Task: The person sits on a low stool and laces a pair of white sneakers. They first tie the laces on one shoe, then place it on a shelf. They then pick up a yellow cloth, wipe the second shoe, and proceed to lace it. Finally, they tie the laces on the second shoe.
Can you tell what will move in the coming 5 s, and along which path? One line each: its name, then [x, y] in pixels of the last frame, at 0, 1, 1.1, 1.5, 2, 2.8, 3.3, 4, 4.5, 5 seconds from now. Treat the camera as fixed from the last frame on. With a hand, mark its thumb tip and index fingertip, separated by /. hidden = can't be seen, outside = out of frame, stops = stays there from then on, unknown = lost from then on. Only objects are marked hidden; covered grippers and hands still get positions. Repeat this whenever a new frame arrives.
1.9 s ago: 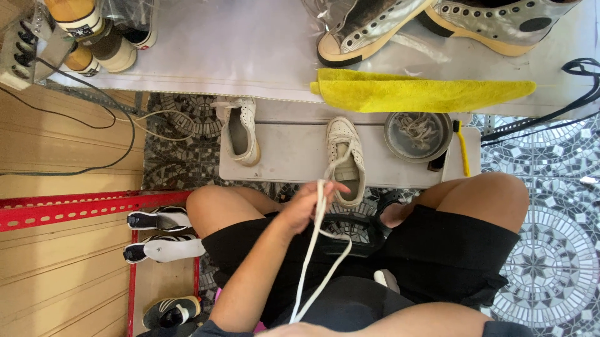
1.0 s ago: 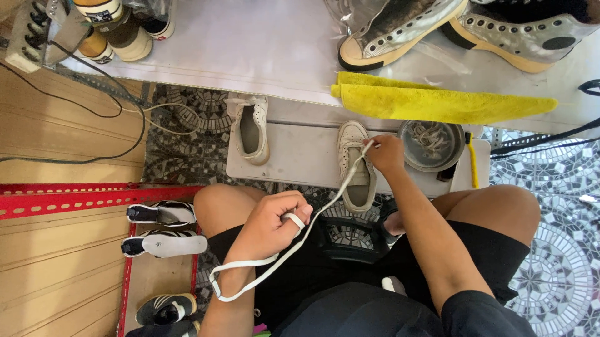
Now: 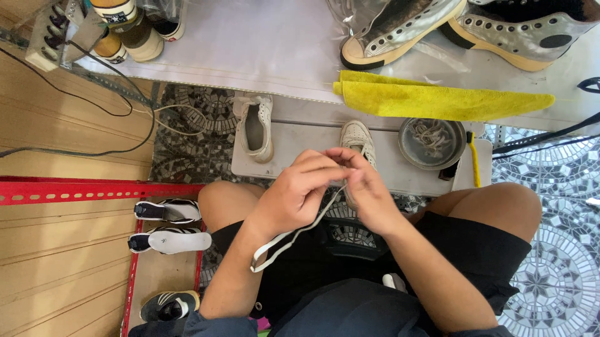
white sneaker: [357, 145] [357, 145] [357, 145] [357, 165] [359, 165] [359, 170] stops
white shoelace: [314, 221] [345, 162] [344, 162] [275, 190] [335, 142] [345, 155] [346, 153] [347, 154] [347, 153] [353, 174]
left hand: [329, 172]/[350, 178] [352, 168]/[357, 167] [343, 155]/[348, 155] [278, 122]/[283, 117] [330, 143]/[330, 144] [339, 147]/[335, 152] [342, 148]/[337, 151] [343, 147]/[343, 149] [342, 148]/[342, 149] [355, 163]/[352, 147]
right hand: [351, 168]/[326, 154] [360, 174]/[354, 181] [358, 168]/[349, 175] [352, 149]/[355, 154] [352, 153]/[352, 150] [349, 158]/[349, 154] [348, 159]/[349, 155] [351, 156]/[347, 155] [353, 152]/[350, 152] [354, 153]/[353, 153]

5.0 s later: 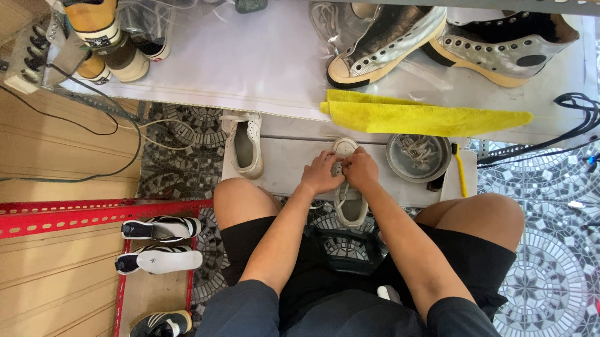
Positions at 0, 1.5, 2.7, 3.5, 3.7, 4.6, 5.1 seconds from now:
white shoelace: [343, 187] [342, 184] [346, 195] [337, 201] [335, 199] [338, 190] [341, 196]
left hand: [345, 177]/[342, 161] [334, 161]/[335, 168] [348, 180]/[349, 175] [348, 182]/[349, 183] [346, 182]/[347, 183] [340, 187]/[341, 186] [341, 184]/[335, 180]
right hand: [344, 166]/[343, 167] [346, 171]/[347, 173] [351, 197]/[369, 174] [356, 199]/[364, 194] [356, 198]/[365, 193] [354, 201]/[363, 201] [361, 200]/[364, 193]

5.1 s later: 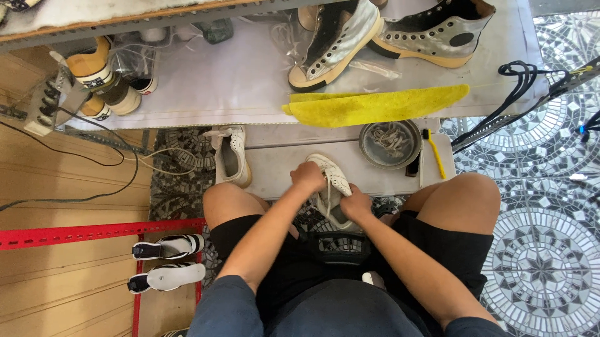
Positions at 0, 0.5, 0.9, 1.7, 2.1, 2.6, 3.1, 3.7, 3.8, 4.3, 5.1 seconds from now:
white sneaker: [333, 190] [339, 196] [340, 194] [364, 190] [364, 194] [361, 199] [351, 194] [355, 166] [356, 160] [344, 175] [322, 175]
white shoelace: [328, 195] [331, 191] [330, 193] [345, 180] [341, 180] [338, 188] [342, 196] [340, 201] [350, 214] [297, 193] [292, 179]
left hand: [324, 181]/[319, 179] [317, 179]/[316, 181] [314, 179]/[314, 180] [310, 161]/[316, 150] [312, 158]/[325, 150] [311, 164]/[328, 162] [302, 155]/[309, 145] [346, 244]/[362, 228] [349, 250]/[356, 232] [297, 197]/[317, 201] [297, 160]/[325, 167]
right hand: [341, 193]/[346, 186] [350, 195]/[353, 186] [352, 197]/[356, 181] [385, 185]/[375, 160] [380, 189]/[366, 165] [385, 199]/[361, 166] [371, 195]/[363, 173] [376, 167]/[373, 154] [379, 165]/[376, 153] [359, 179]/[360, 173] [335, 169]/[339, 154]

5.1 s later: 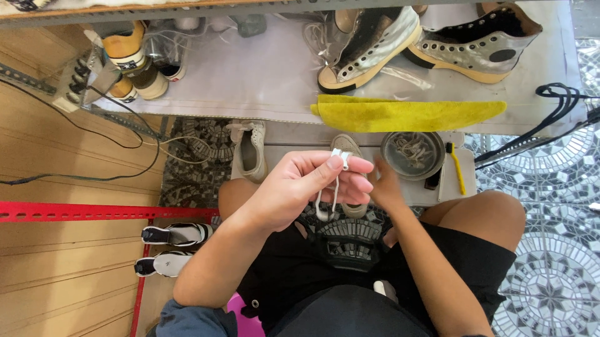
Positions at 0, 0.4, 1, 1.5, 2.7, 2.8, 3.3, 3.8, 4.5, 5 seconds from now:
white sneaker: [351, 178] [351, 178] [351, 178] [351, 178] [351, 178] [351, 178] [351, 178] [351, 178] [342, 164] [344, 167]
white shoelace: [336, 178] [345, 182] [333, 167] [355, 104] [364, 95] [361, 105] [358, 117] [331, 148] [347, 155] [348, 152]
left hand: [344, 159]/[370, 169] [352, 155]/[378, 179] [277, 118]/[302, 113] [271, 104]/[278, 104] [228, 109]/[243, 117] [221, 116]/[238, 124] [250, 119]/[260, 137] [279, 131]/[283, 137] [344, 162]/[341, 156] [344, 155]/[344, 155]
right hand: [362, 173]/[366, 158] [366, 182]/[359, 150] [410, 156]/[403, 160] [443, 113]/[445, 113] [506, 71]/[499, 111] [504, 82]/[488, 118] [465, 94]/[467, 129] [381, 141]/[378, 151] [357, 154]/[360, 152] [357, 148]/[360, 148]

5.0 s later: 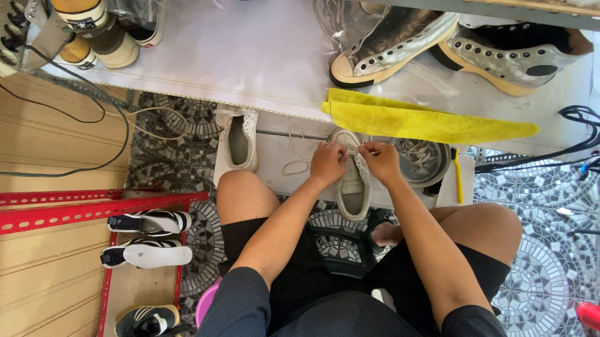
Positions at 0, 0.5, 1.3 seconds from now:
white shoelace: [351, 152] [350, 154] [333, 157]
right hand: [360, 149]/[362, 148] [355, 153]/[354, 153] [361, 188]/[361, 183]

